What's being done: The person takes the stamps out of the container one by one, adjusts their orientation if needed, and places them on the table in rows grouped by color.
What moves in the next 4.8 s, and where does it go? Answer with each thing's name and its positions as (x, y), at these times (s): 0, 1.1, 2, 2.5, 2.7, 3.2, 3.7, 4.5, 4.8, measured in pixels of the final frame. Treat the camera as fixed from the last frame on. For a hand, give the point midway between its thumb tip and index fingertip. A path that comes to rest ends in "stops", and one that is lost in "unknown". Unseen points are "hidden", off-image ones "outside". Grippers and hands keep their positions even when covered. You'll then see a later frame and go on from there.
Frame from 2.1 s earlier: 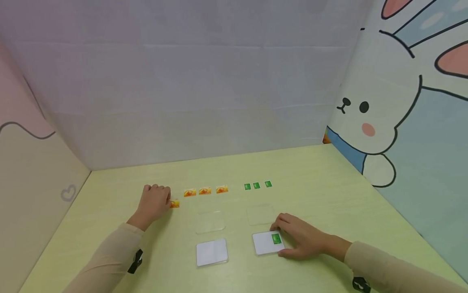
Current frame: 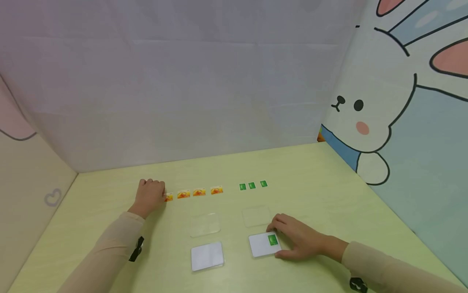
left hand: (161, 196) (161, 195) (162, 194) (172, 199) (177, 201) (187, 205) (197, 210) (212, 218) (218, 220)

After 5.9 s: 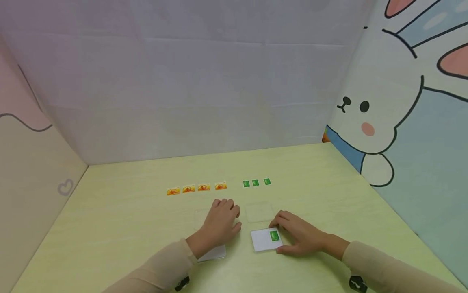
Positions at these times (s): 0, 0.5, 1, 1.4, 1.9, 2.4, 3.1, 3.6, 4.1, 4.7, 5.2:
left hand: (237, 221) (240, 222) (247, 224) (252, 227) (262, 232) (268, 232) (271, 233) (271, 233) (269, 233) (265, 229) (262, 226)

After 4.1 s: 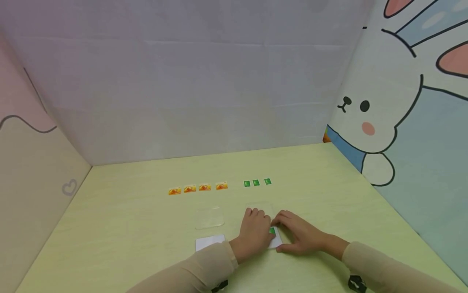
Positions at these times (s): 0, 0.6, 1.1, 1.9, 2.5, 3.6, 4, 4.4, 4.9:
green stamp: (273, 232) (270, 232) (268, 231) (265, 227) (259, 223) (250, 217) (247, 214) (244, 210) (241, 205)
left hand: (269, 232) (265, 229) (262, 225) (258, 223) (253, 217) (244, 212) (240, 208) (237, 205) (234, 201)

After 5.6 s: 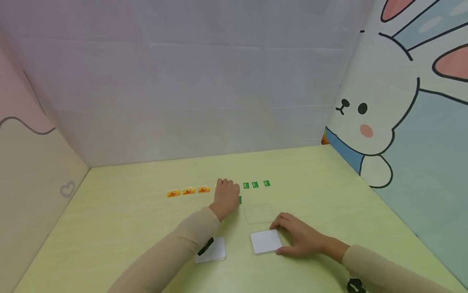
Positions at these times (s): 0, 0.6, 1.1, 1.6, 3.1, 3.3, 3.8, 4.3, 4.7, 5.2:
green stamp: (240, 200) (239, 191) (238, 186) stops
left hand: (233, 195) (233, 187) (232, 182) (232, 181) (233, 183) (233, 183) (232, 182) (227, 189) (222, 196) (215, 199)

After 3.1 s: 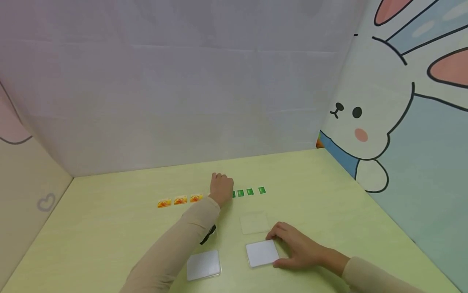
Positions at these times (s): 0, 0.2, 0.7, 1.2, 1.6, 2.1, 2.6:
left hand: (227, 190) (227, 190) (226, 190) (221, 197) (215, 205) (208, 208) unknown

